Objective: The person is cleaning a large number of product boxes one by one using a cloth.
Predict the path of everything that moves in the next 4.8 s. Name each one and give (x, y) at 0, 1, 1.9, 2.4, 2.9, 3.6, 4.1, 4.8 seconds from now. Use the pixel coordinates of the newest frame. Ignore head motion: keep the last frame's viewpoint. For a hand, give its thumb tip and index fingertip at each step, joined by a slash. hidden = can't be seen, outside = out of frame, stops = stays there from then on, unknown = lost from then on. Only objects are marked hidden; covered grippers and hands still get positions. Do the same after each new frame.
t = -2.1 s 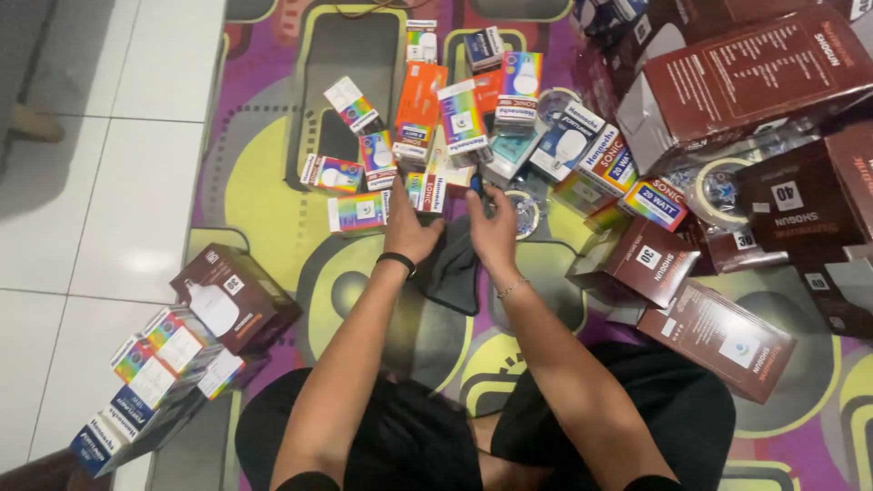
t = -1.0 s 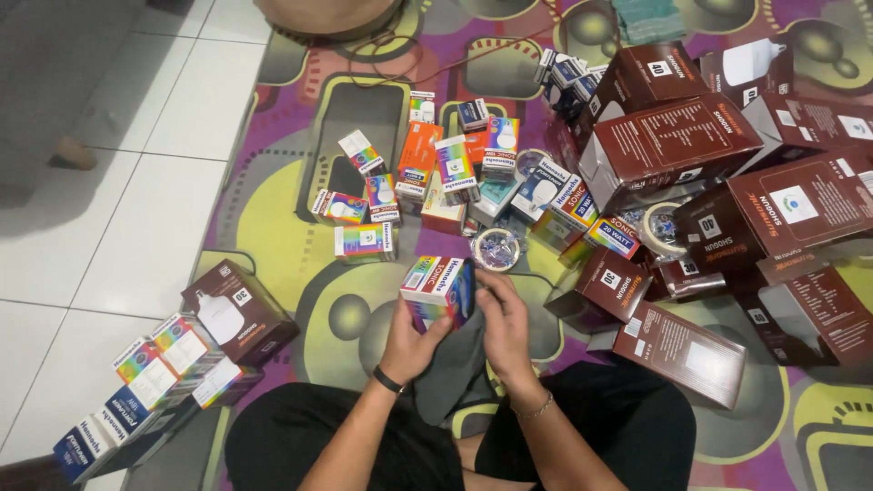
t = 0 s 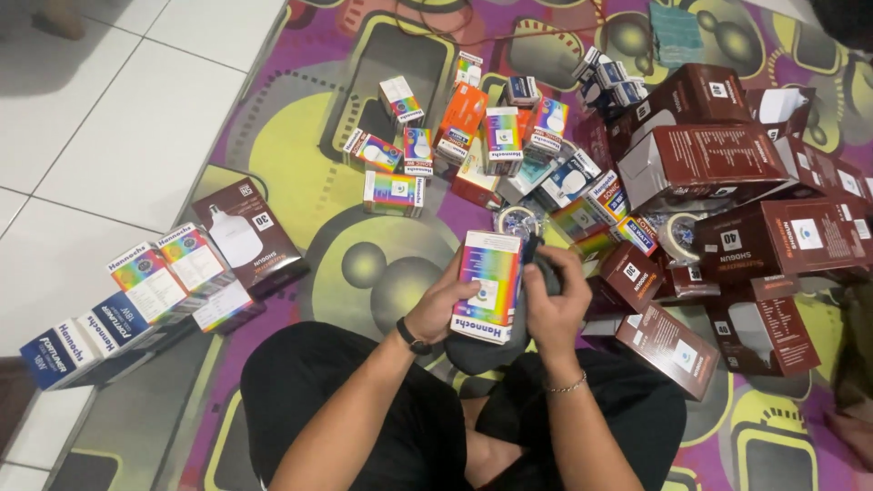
dark grey cleaning cloth: (498, 334) (506, 323) (508, 326) (507, 326) (511, 325) (501, 319) (508, 316) (506, 345)
left hand: (478, 288)/(480, 238) (501, 293)/(475, 223) (507, 292)/(486, 233) (495, 310)/(493, 246) (492, 312)/(505, 256) (487, 309)/(504, 258) (482, 307)/(489, 249) (476, 284)/(488, 241)
right hand: (530, 265)/(536, 250) (522, 272)/(527, 254) (532, 268)/(534, 255) (539, 260)/(534, 251) (532, 271)/(533, 259) (507, 294)/(506, 282) (523, 284)/(519, 276) (527, 271)/(539, 255)

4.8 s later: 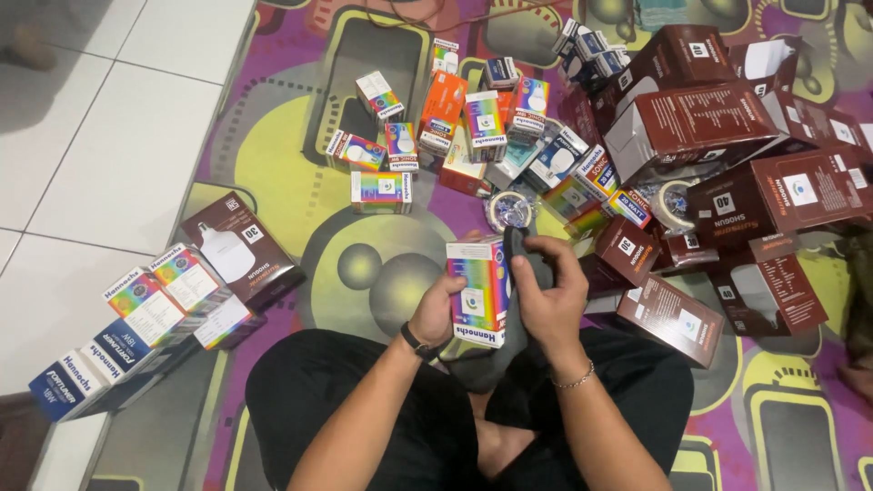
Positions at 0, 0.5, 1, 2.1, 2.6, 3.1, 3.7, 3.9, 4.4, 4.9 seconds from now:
rainbow Hannochs light bulb box: (477, 289) (476, 273) (472, 272) (476, 279) (472, 277) (470, 274) (467, 274) (476, 278) (492, 260) (484, 260)
dark grey cleaning cloth: (502, 334) (488, 339) (488, 343) (487, 341) (482, 341) (474, 342) (474, 345) (492, 344) (493, 331) (498, 323)
left hand: (468, 276)/(476, 232) (463, 263)/(476, 247) (457, 260)/(458, 229) (464, 263)/(462, 225) (457, 260)/(458, 227) (458, 259)/(456, 226) (455, 257)/(448, 222) (467, 263)/(458, 227) (462, 258)/(459, 222) (464, 256)/(454, 221)
right hand: (516, 258)/(526, 241) (519, 275)/(516, 247) (503, 287)/(507, 265) (517, 266)/(518, 250) (506, 276)/(505, 261) (500, 289)/(500, 273) (501, 283)/(502, 267) (511, 254)/(514, 239) (525, 249)/(527, 232) (512, 264)/(515, 248)

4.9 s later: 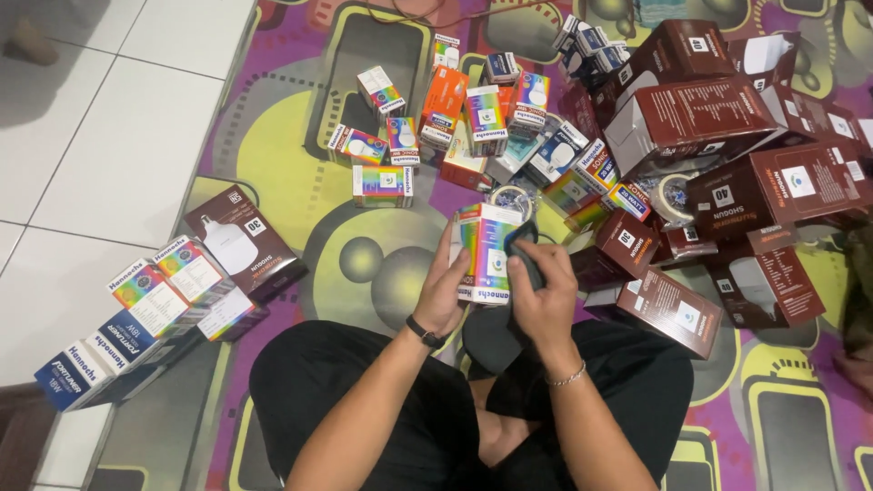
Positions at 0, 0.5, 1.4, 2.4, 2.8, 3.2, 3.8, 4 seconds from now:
dark grey cleaning cloth: (499, 316) (482, 317) (509, 318) (497, 312) (490, 305) (501, 310) (490, 297) (482, 305)
left hand: (466, 250)/(456, 216) (466, 245)/(443, 211) (492, 268)/(470, 224) (510, 282)/(476, 224) (466, 255)/(466, 233) (490, 260)/(474, 225) (478, 252)/(465, 217) (475, 252)/(459, 216)
right hand: (513, 257)/(517, 242) (491, 274)/(492, 260) (524, 225)/(525, 210) (514, 257)/(521, 244) (490, 274)/(496, 260) (508, 244)/(513, 230) (488, 259)/(490, 247) (488, 275)/(491, 265)

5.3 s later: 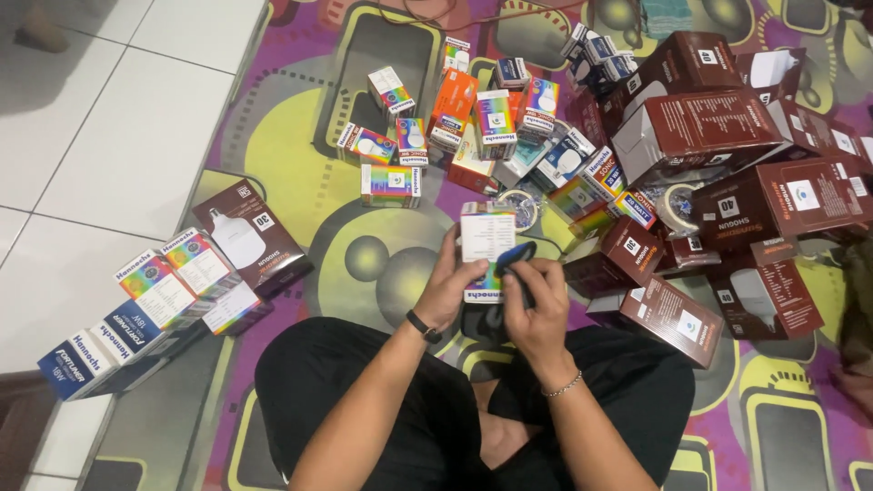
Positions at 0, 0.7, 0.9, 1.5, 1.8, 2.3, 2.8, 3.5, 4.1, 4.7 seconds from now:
rainbow Hannochs light bulb box: (487, 254) (496, 241) (512, 257) (504, 251) (495, 239) (494, 249) (492, 245) (509, 266) (506, 270) (517, 275)
dark grey cleaning cloth: (491, 308) (500, 306) (523, 308) (516, 306) (498, 306) (505, 286) (507, 272) (539, 314) (533, 300) (546, 290)
left hand: (489, 256)/(471, 220) (493, 262)/(462, 221) (515, 285)/(487, 231) (512, 268)/(478, 231) (499, 264)/(465, 228) (497, 271)/(468, 238) (493, 276)/(465, 236) (525, 313)/(504, 250) (501, 299)/(497, 243) (500, 300)/(510, 247)
right hand: (512, 273)/(511, 265) (507, 277)/(510, 265) (542, 239)/(548, 226) (531, 241)/(534, 227) (510, 268)/(510, 254) (505, 281)/(506, 263) (500, 274)/(498, 257) (549, 267)/(547, 254) (541, 256)/(544, 249) (553, 262)/(554, 253)

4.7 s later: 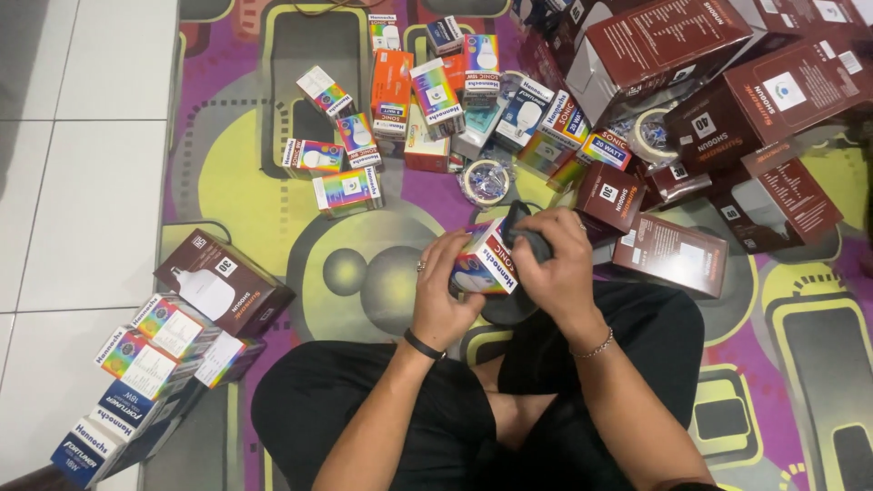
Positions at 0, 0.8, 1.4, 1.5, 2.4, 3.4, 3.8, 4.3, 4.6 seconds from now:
rainbow Hannochs light bulb box: (486, 261) (470, 255) (487, 264) (480, 262) (465, 245) (463, 244) (465, 247) (466, 251) (469, 256)
dark grey cleaning cloth: (517, 270) (484, 266) (511, 310) (499, 314) (487, 281) (483, 282) (486, 278) (488, 281) (500, 280)
left hand: (476, 289)/(471, 234) (473, 287)/(463, 234) (484, 280)/(470, 237) (477, 275)/(457, 225) (472, 268)/(429, 213) (478, 281)/(440, 213) (478, 277)/(444, 212) stops
right hand: (519, 239)/(517, 230) (476, 270)/(473, 260) (546, 225)/(546, 213) (531, 233)/(528, 219) (482, 262)/(481, 249) (475, 251)/(478, 245) (477, 248)/(479, 237) (472, 240)/(467, 229) (485, 219)/(486, 210)

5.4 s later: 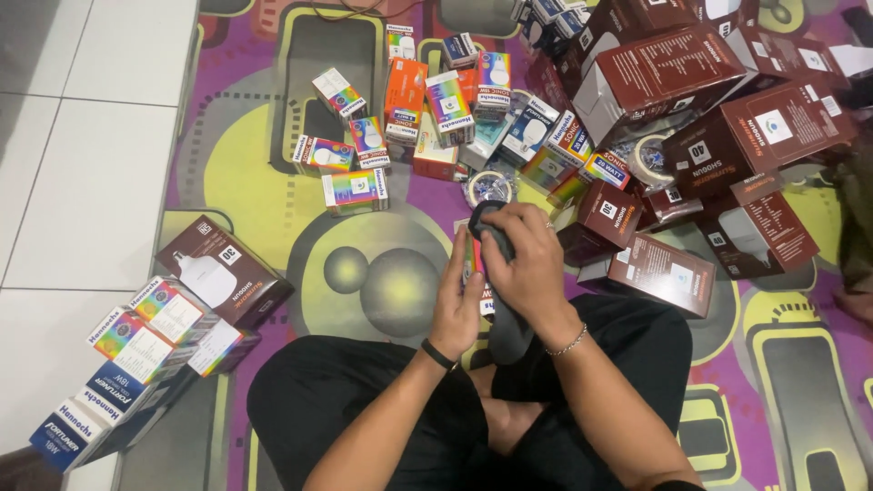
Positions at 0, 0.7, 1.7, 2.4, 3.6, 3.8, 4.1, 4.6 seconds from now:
rainbow Hannochs light bulb box: (473, 262) (467, 248) (471, 257) (462, 256) (471, 253) (468, 249) (449, 242) (452, 248)
dark grey cleaning cloth: (503, 289) (508, 286) (521, 304) (498, 305) (494, 303) (496, 297) (473, 299) (484, 286)
left hand: (476, 271)/(461, 227) (456, 267)/(457, 232) (460, 275)/(478, 249) (453, 274)/(456, 233) (443, 262)/(435, 226) (456, 261)/(435, 222) (440, 255)/(416, 222) (456, 262)/(426, 223)
right hand: (484, 231)/(482, 219) (544, 217)/(545, 209) (512, 224)/(515, 226) (488, 230)/(493, 220) (514, 237)/(521, 224) (512, 229)/(520, 218) (463, 239)/(469, 229) (484, 215)/(492, 206)

